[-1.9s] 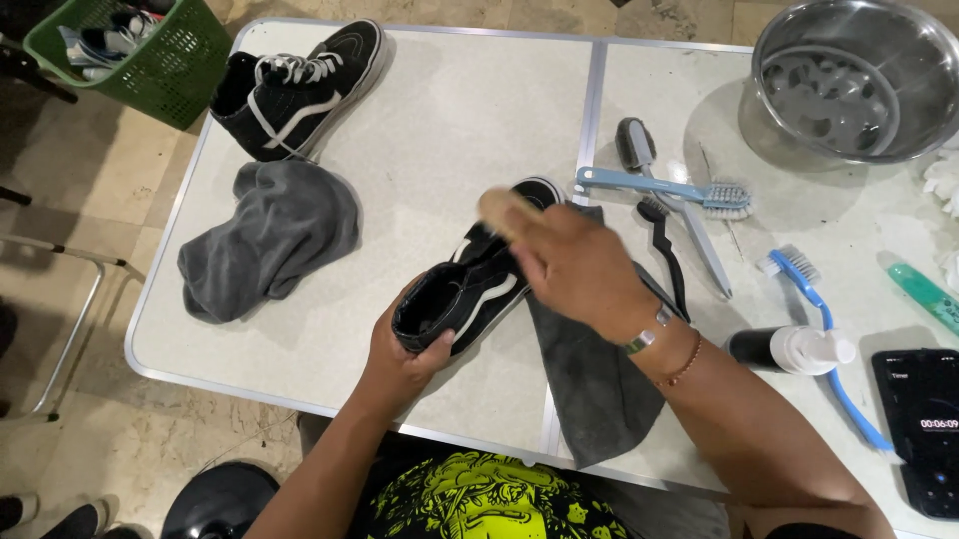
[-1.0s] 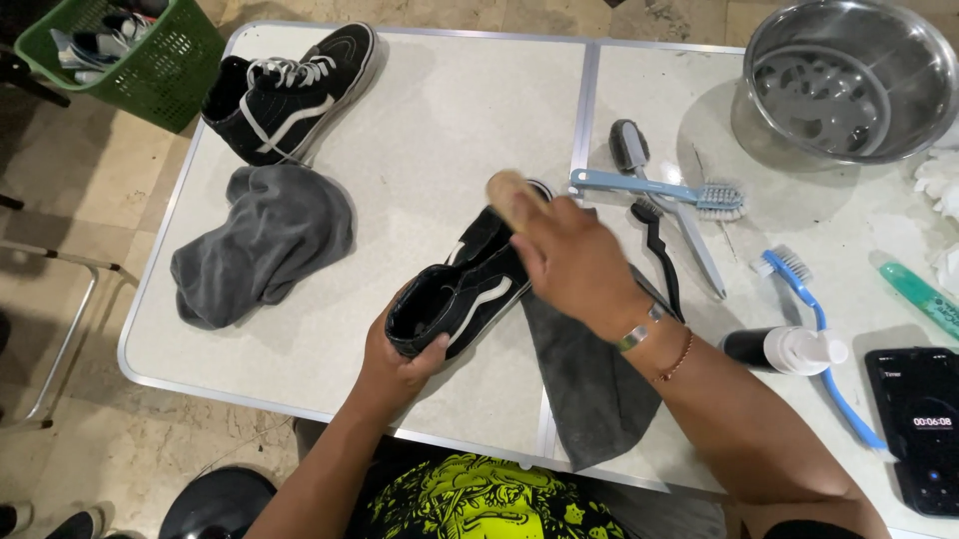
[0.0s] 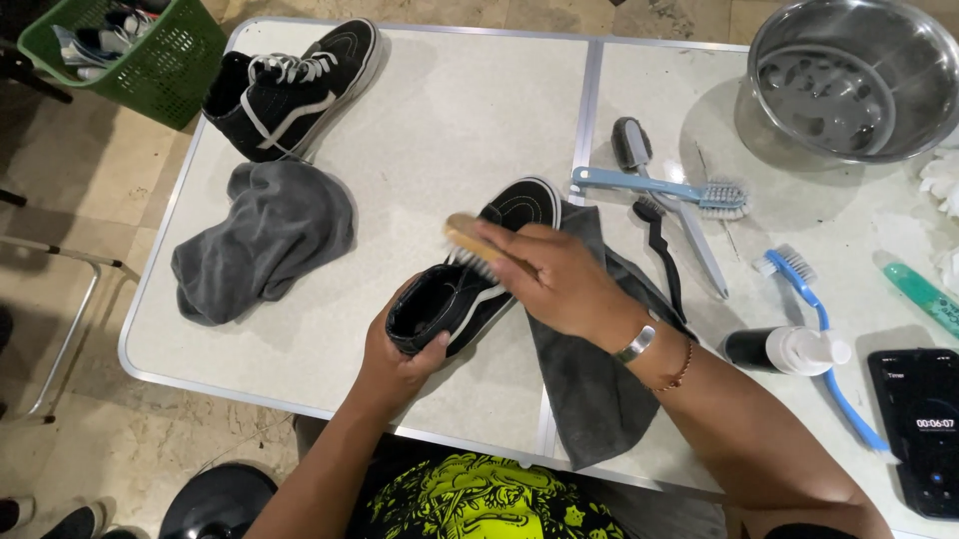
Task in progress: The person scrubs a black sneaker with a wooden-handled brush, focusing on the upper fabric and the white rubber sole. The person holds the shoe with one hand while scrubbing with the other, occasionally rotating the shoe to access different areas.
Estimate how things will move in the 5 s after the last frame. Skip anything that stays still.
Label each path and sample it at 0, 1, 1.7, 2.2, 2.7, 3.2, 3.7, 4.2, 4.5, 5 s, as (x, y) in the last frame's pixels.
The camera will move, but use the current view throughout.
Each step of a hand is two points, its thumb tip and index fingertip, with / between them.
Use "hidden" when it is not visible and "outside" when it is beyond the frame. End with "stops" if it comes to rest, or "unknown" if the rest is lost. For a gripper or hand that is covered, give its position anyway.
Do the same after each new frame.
black high-top sneaker without laces: (470, 275) (471, 275) (469, 275) (472, 277) (481, 274) (488, 295) (501, 315) (486, 302) (485, 281) (470, 290)
wooden-handled scrub brush: (485, 247) (491, 239) (485, 255) (521, 202) (542, 206) (577, 299) (599, 295) (606, 295) (593, 304) (530, 321)
left hand: (448, 336)/(437, 280) (450, 336)/(440, 284) (450, 332)/(440, 289) (435, 315)/(431, 304) (476, 356)/(433, 298) (444, 304)/(515, 285) (484, 341)/(502, 327) (493, 311)/(463, 305) (501, 288)/(472, 271) (451, 364)/(419, 284)
right hand: (499, 264)/(480, 230) (500, 260)/(487, 225) (506, 254)/(481, 230) (526, 228)/(519, 188) (564, 212)/(554, 176) (594, 298)/(584, 269) (622, 298)/(612, 270) (627, 306)/(618, 271) (611, 316)/(608, 277) (543, 359)/(542, 302)

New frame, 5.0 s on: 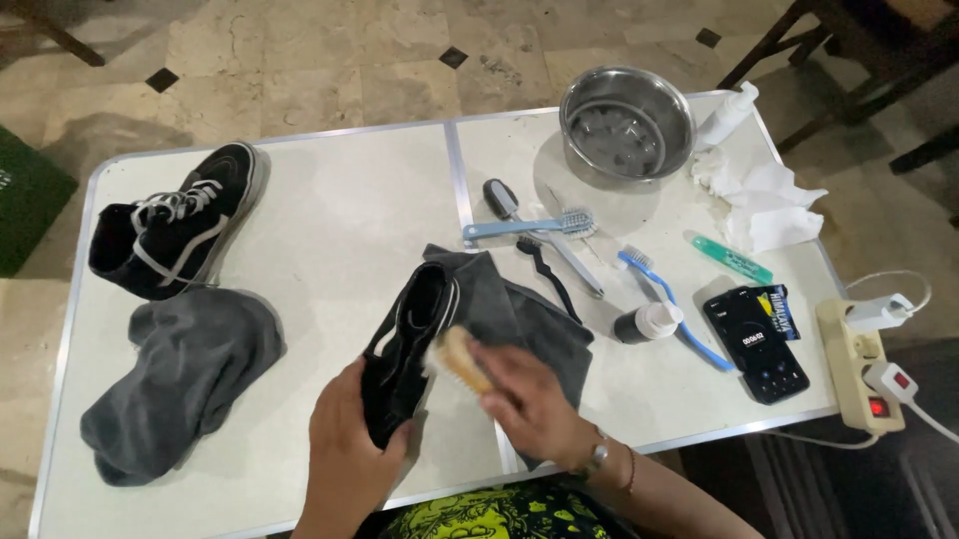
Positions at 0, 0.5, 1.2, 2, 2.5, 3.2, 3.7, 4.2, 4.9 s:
black high-top sneaker without laces: (408, 353) (403, 346) (418, 338) (422, 307) (423, 320) stops
wooden-handled scrub brush: (466, 364) (388, 393) (425, 327) (462, 278) (460, 280) (444, 283) (451, 254) (421, 308) (424, 311)
left hand: (409, 423)/(360, 362) (407, 418)/(341, 365) (426, 406)/(373, 351) (448, 353)/(389, 288) (429, 307)/(413, 284) (425, 307)/(412, 293) (425, 305)/(413, 293) (428, 313)/(417, 294) (444, 385)/(385, 316)
right hand: (485, 391)/(471, 346) (398, 429)/(381, 379) (435, 351)/(415, 324) (470, 311)/(482, 256) (462, 308)/(479, 249) (447, 317)/(458, 255) (450, 291)/(450, 240) (433, 331)/(418, 293) (435, 350)/(416, 304)

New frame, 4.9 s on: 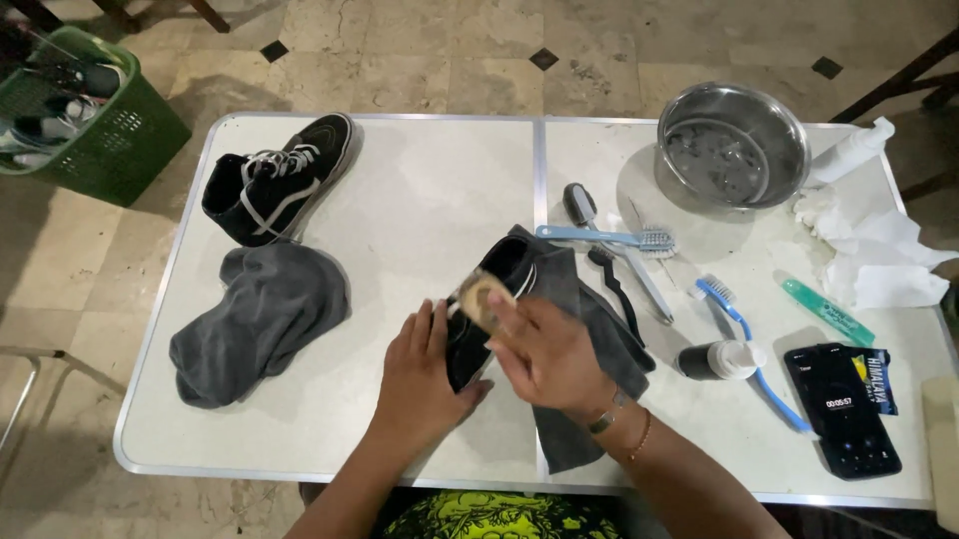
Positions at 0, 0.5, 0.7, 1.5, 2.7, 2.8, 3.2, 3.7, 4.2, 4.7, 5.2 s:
black high-top sneaker without laces: (482, 317) (473, 316) (476, 318) (474, 310) (478, 317) (478, 317) (478, 309) (479, 308) (477, 312) (478, 312) (495, 302)
wooden-handled scrub brush: (489, 305) (440, 362) (460, 335) (441, 369) (463, 343) (468, 350) (454, 365) (456, 335) (460, 359) (448, 386) (570, 316)
left hand: (491, 382)/(445, 303) (458, 388)/(404, 332) (464, 397)/(407, 332) (465, 404)/(409, 341) (472, 404)/(411, 340) (470, 405)/(411, 341) (473, 404)/(412, 338) (473, 402)/(411, 338) (473, 403)/(412, 337) (470, 408)/(410, 337) (510, 349)/(490, 299)
right hand: (491, 346)/(483, 297) (448, 391)/(434, 345) (461, 367)/(448, 323) (446, 395)/(429, 353) (469, 389)/(455, 355) (472, 383)/(458, 343) (457, 397)/(441, 358) (459, 384)/(449, 347) (460, 395)/(447, 353) (467, 415)/(450, 367) (581, 332)/(566, 292)

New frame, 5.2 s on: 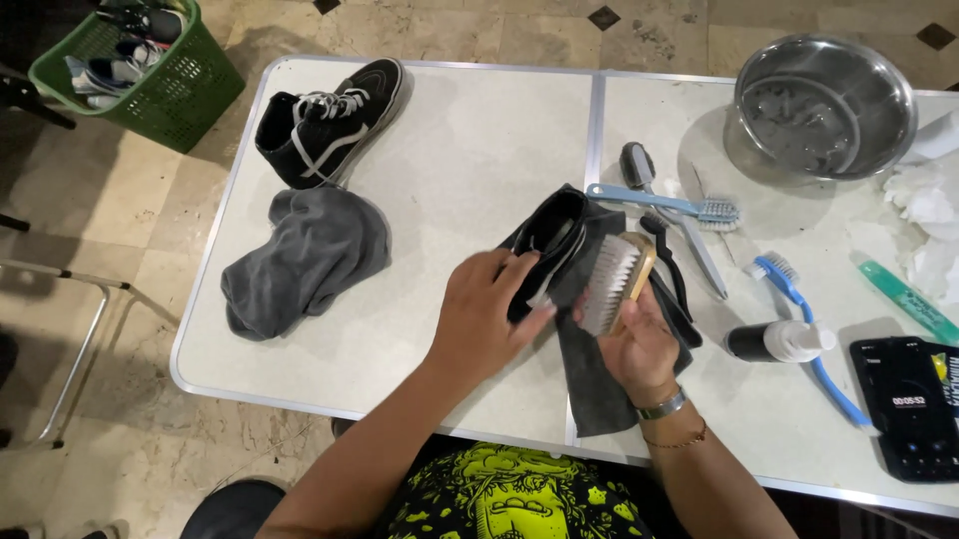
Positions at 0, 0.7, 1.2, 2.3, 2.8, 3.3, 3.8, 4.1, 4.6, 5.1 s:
black high-top sneaker without laces: (539, 262) (514, 282) (517, 282) (509, 268) (500, 285) stops
wooden-handled scrub brush: (617, 283) (603, 283) (594, 220) (484, 273) (535, 206) (564, 188) (539, 212) (553, 196) (559, 195) (519, 229)
left hand: (551, 311)/(535, 258) (507, 239)/(514, 243) (497, 240)/(515, 254) (484, 236)/(495, 266) (482, 234)/(494, 268) (481, 233)/(497, 264) (482, 231)/(499, 264) (478, 233)/(497, 267) (479, 230)/(496, 262) (476, 228)/(487, 262)
right hand: (627, 300)/(615, 259) (618, 292)/(602, 259) (589, 239)/(609, 191) (494, 296)/(484, 265) (528, 245)/(524, 219) (554, 223)/(555, 186) (538, 250)/(539, 219) (540, 233)/(539, 198) (549, 227)/(555, 197) (524, 261)/(520, 244)

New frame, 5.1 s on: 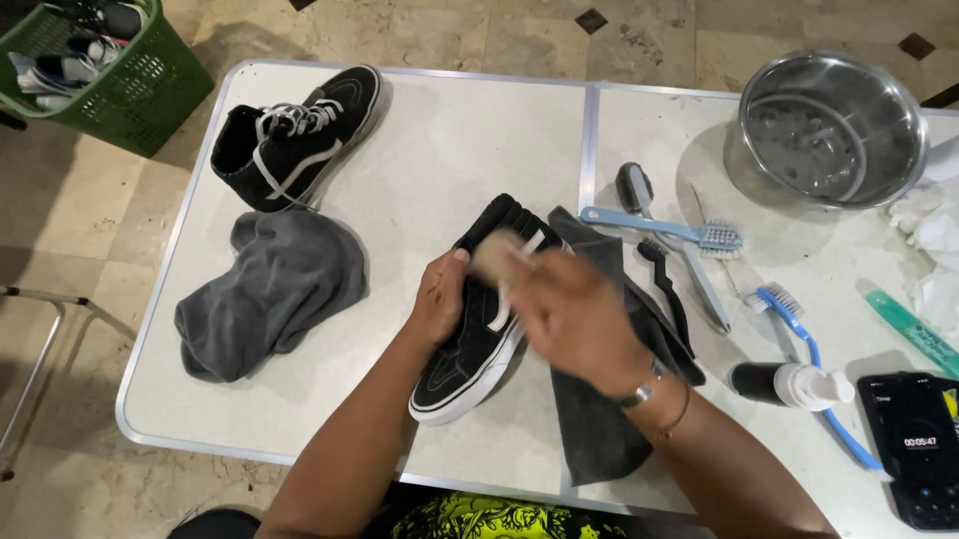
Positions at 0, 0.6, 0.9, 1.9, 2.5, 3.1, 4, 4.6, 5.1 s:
wooden-handled scrub brush: (505, 262) (509, 302) (490, 345) (474, 359) (533, 236) (524, 244) (539, 232) (478, 310) (471, 337)
right hand: (511, 299)/(507, 278) (533, 293)/(504, 300) (510, 336)/(479, 341) (501, 339)/(460, 341) (523, 280)/(529, 254) (519, 284)/(515, 249) (535, 264)/(533, 223) (490, 334)/(479, 308) (479, 354)/(461, 327)

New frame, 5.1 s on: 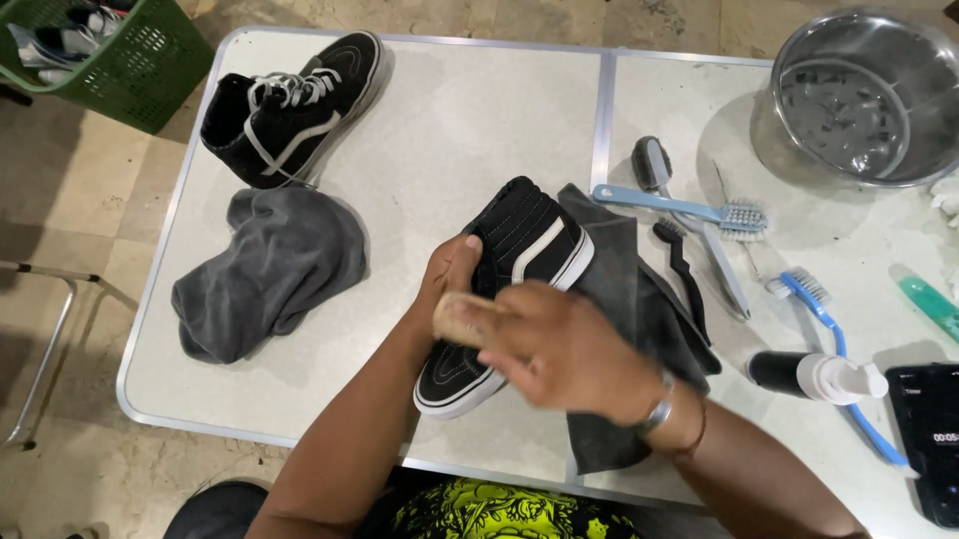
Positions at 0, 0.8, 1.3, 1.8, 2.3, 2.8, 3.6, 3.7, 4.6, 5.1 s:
wooden-handled scrub brush: (474, 322) (548, 213) (541, 221) (536, 219) (535, 221) (533, 217) (558, 197) (563, 198) (535, 226) (505, 280)
right hand: (482, 339)/(463, 311) (537, 252)/(540, 216) (539, 262)/(535, 235) (535, 261)/(533, 231) (535, 263)/(535, 242) (528, 262)/(529, 223) (538, 245)/(537, 196) (553, 240)/(556, 185) (535, 267)/(525, 237) (516, 315)/(509, 303)

